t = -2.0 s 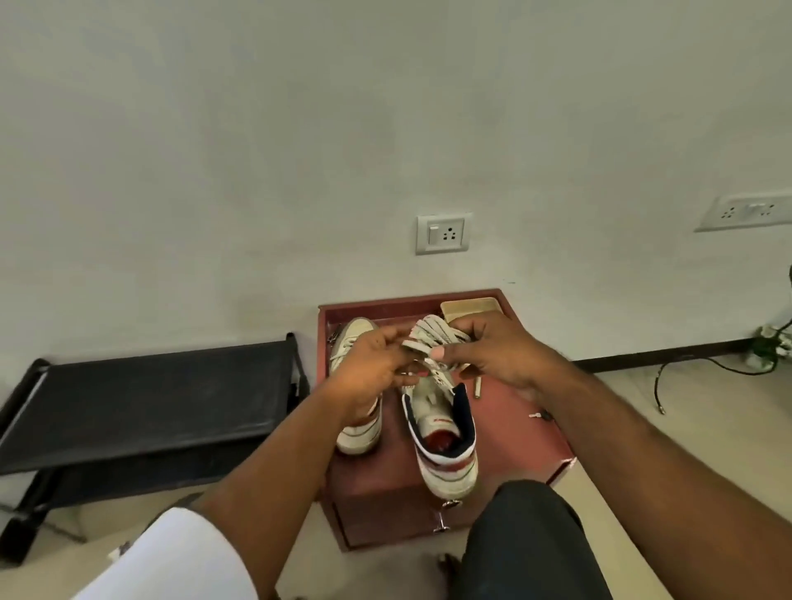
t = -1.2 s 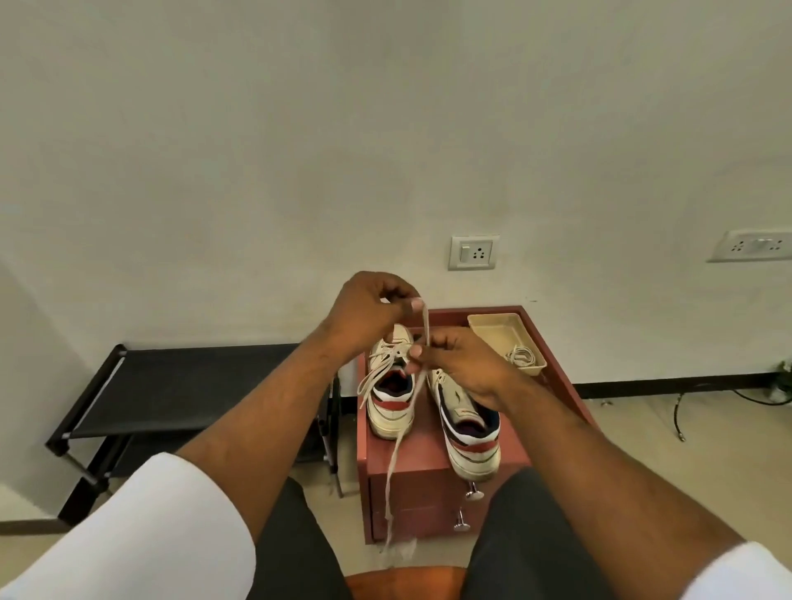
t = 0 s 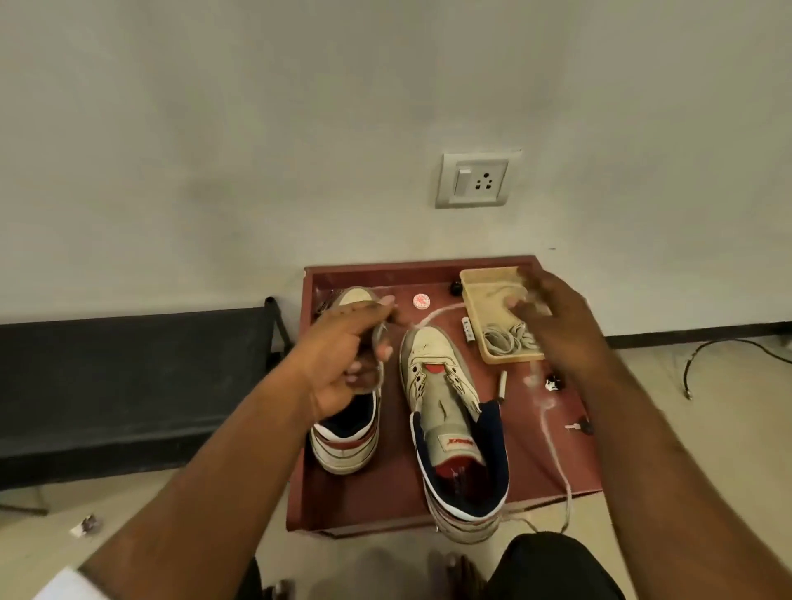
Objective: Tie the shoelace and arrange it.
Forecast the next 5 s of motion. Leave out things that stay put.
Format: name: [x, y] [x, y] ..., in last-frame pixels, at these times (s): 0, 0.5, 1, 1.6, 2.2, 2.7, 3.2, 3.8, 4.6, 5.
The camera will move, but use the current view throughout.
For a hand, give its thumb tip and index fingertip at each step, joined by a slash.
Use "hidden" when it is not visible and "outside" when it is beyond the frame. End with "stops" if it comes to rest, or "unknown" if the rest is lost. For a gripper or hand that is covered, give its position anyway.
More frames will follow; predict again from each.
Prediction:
white shoelace: [443, 309] [387, 272] [372, 300] [403, 330] [411, 342] [413, 345] [398, 334] [406, 335] [400, 335] [410, 339]
white sneaker with navy lining and red trim: [450, 427] [450, 427] [450, 427] [450, 427] [451, 430] [450, 432] [451, 426] [449, 430] [437, 424] [433, 424]
left hand: [391, 304]/[409, 323] [358, 225]/[373, 230] [294, 268]/[288, 282] [415, 345]/[430, 322] [404, 351]/[403, 358] [406, 348]/[404, 357] [408, 349]/[411, 356] [426, 387]/[412, 364] [408, 370]/[410, 362] [402, 357]/[401, 332]
right hand: [507, 299]/[507, 283] [417, 327]/[406, 352] [464, 317]/[454, 334] [415, 343]/[419, 357] [430, 387]/[426, 377] [425, 383]/[425, 377] [428, 376]/[421, 368] [424, 374]/[418, 365] [414, 364]/[411, 361] [423, 372]/[419, 376]

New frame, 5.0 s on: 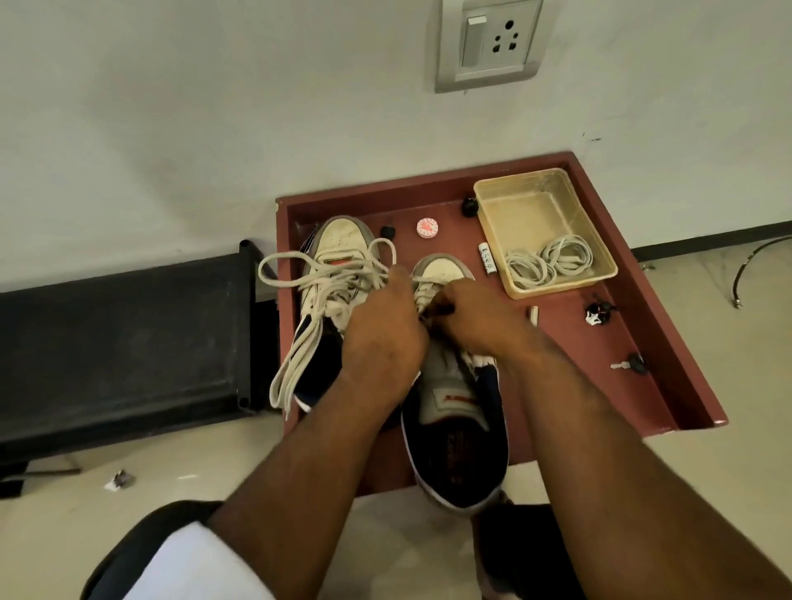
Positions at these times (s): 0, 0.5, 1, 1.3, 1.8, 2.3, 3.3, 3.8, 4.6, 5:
white shoelace: [415, 280] [452, 333] [477, 329] [472, 288] [454, 236] [434, 230] [420, 237] [438, 251] [447, 251] [449, 254]
left hand: [406, 305]/[402, 273] [404, 314]/[405, 273] [406, 310]/[416, 302] [461, 284]/[477, 267] [367, 195]/[383, 192] [351, 202]/[366, 204] [325, 203]/[336, 218] [429, 310]/[438, 306] [447, 310]/[445, 307] [447, 311]/[445, 307]
right hand: [434, 318]/[429, 324] [476, 567]/[457, 557] [528, 430]/[531, 434] [500, 322]/[490, 317] [510, 294]/[517, 312] [515, 278]/[520, 319] [527, 291]/[520, 311] [480, 304]/[476, 305] [481, 292]/[480, 294] [461, 305]/[483, 313]

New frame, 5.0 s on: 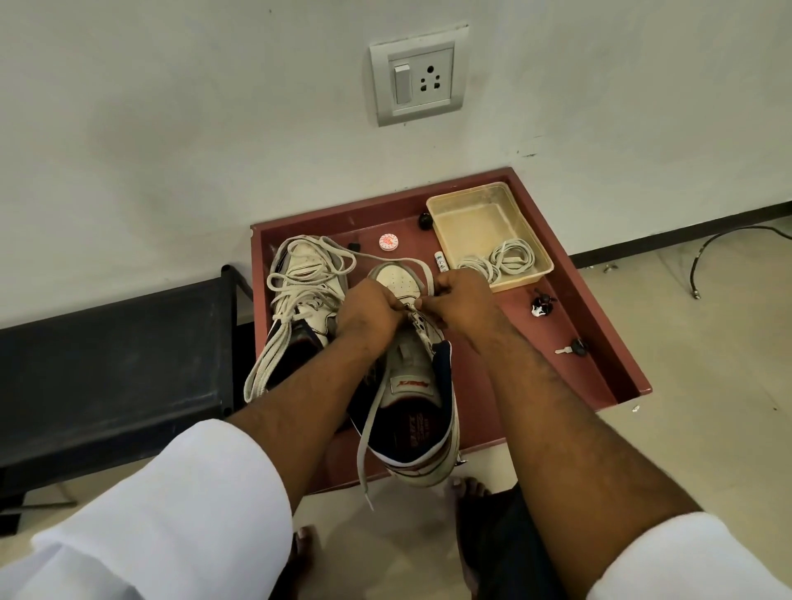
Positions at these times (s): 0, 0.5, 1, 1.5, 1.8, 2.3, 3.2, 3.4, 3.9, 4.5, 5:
white shoelace: [402, 261] [414, 264] [385, 319] [390, 371] [382, 375] [371, 399] [330, 240] [342, 243] [350, 273] [339, 282] [412, 323]
white sneaker with navy lining and red trim: [411, 371] [411, 366] [395, 386] [390, 374] [384, 395] [383, 385] stops
left hand: [405, 312]/[403, 309] [396, 314]/[399, 317] [393, 370]/[385, 381] [407, 567]/[403, 564] [378, 531]/[382, 514] [368, 512]/[374, 518] [324, 122]/[320, 122] [329, 125]/[328, 111] [338, 198]/[326, 178] [331, 220]/[321, 198] [372, 378]/[379, 359]
right hand: [416, 306]/[434, 310] [408, 380]/[427, 351] [440, 388]/[443, 383] [434, 390]/[434, 382] [411, 420]/[427, 342] [385, 485]/[375, 471] [353, 150]/[343, 133] [358, 148]/[350, 130] [337, 190]/[331, 177] [328, 215]/[318, 215] [466, 248]/[464, 243]

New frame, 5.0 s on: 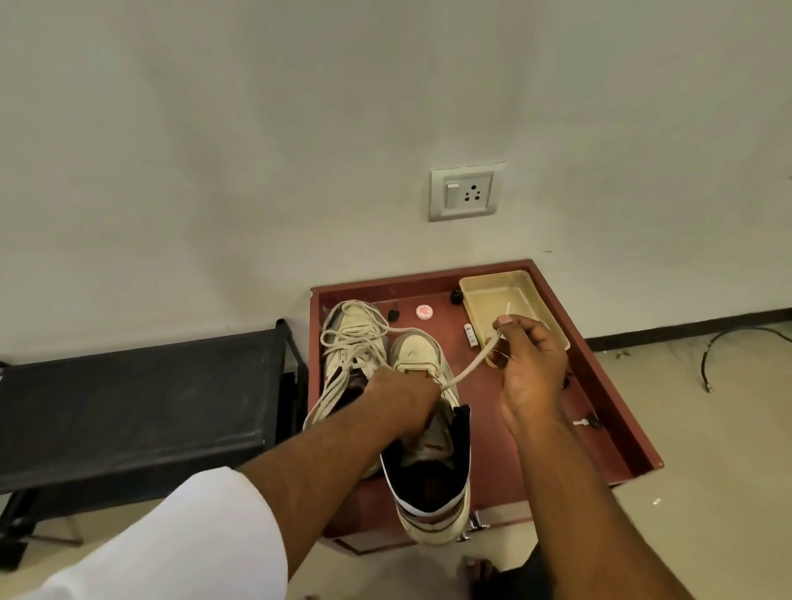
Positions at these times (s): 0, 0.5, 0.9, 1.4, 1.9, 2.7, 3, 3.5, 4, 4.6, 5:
white shoelace: [452, 381] [423, 357] [417, 358] [413, 345] [436, 363] [429, 368] [418, 359] [433, 322] [437, 321] [434, 309] [444, 314]
left hand: [412, 427]/[418, 411] [417, 313]/[410, 322] [424, 324]/[417, 322] [393, 290]/[394, 287] [439, 326]/[436, 327] [415, 306]/[417, 314] [413, 287]/[413, 297] [413, 293]/[428, 302] [439, 280]/[447, 283] [439, 323]/[436, 333] [443, 345]/[438, 354]
right hand: [501, 323]/[499, 319] [472, 316]/[473, 305] [426, 327]/[428, 330] [426, 330]/[425, 327] [435, 321]/[431, 313] [422, 325]/[413, 327] [417, 318]/[404, 313] [434, 268]/[422, 273] [435, 256]/[424, 259] [432, 244]/[421, 244] [453, 240]/[446, 229]

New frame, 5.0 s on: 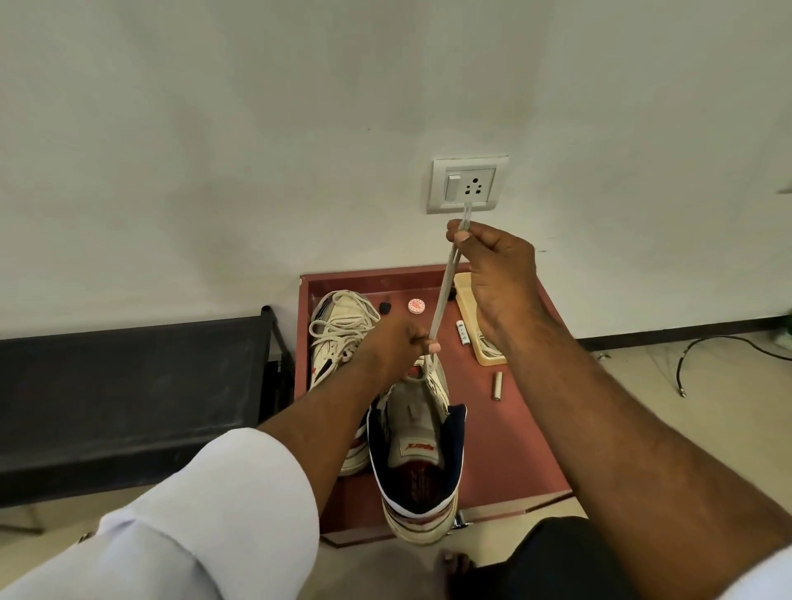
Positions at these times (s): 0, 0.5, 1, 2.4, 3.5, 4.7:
white shoelace: [441, 309] [420, 350] [417, 333] [422, 256] [409, 298] [387, 318]
white sneaker with navy lining and red trim: [416, 435] [416, 435] [416, 435] [423, 428] [420, 424] [424, 419]
left hand: [437, 341]/[430, 350] [425, 334]/[419, 339] [427, 326]/[423, 326] [427, 419]/[421, 418] [402, 251]/[418, 264] [434, 404]/[425, 400]
right hand: [457, 233]/[449, 222] [425, 339]/[419, 346] [412, 334]/[414, 352] [422, 144]/[408, 155] [432, 249]/[424, 256] [403, 286]/[392, 301]

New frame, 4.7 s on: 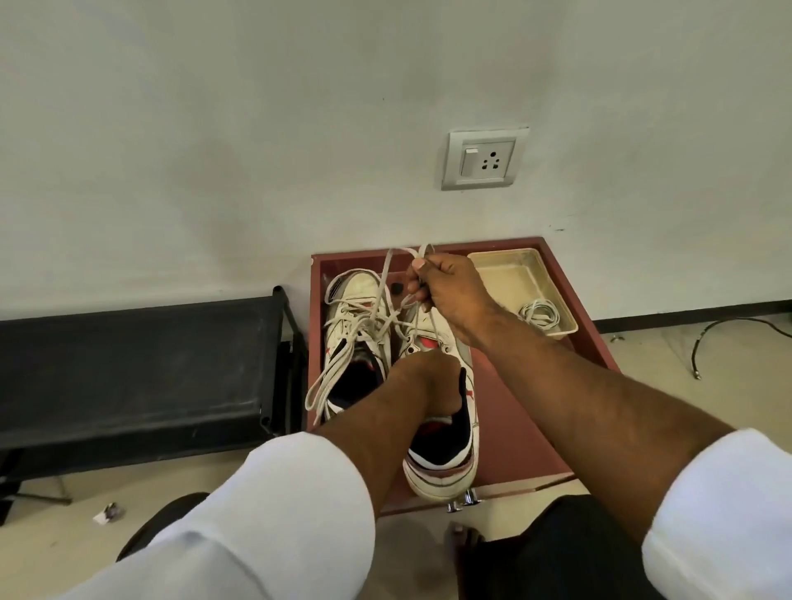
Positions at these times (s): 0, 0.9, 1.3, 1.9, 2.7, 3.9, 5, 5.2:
white shoelace: [402, 297] [444, 231] [413, 312] [417, 294] [422, 286] [454, 312] [442, 290] [442, 280]
left hand: [449, 384]/[440, 380] [442, 256]/[443, 288] [435, 243]/[434, 272] [432, 375]/[442, 357] [451, 388]/[441, 378] [419, 356]/[428, 323] [437, 329]/[436, 325] [434, 283]/[432, 289]
right hand: [418, 265]/[407, 279] [461, 125]/[436, 146] [419, 290]/[399, 287] [422, 281]/[417, 301] [422, 215]/[414, 241] [488, 263]/[469, 286] [446, 221]/[434, 246] [437, 203]/[417, 227]

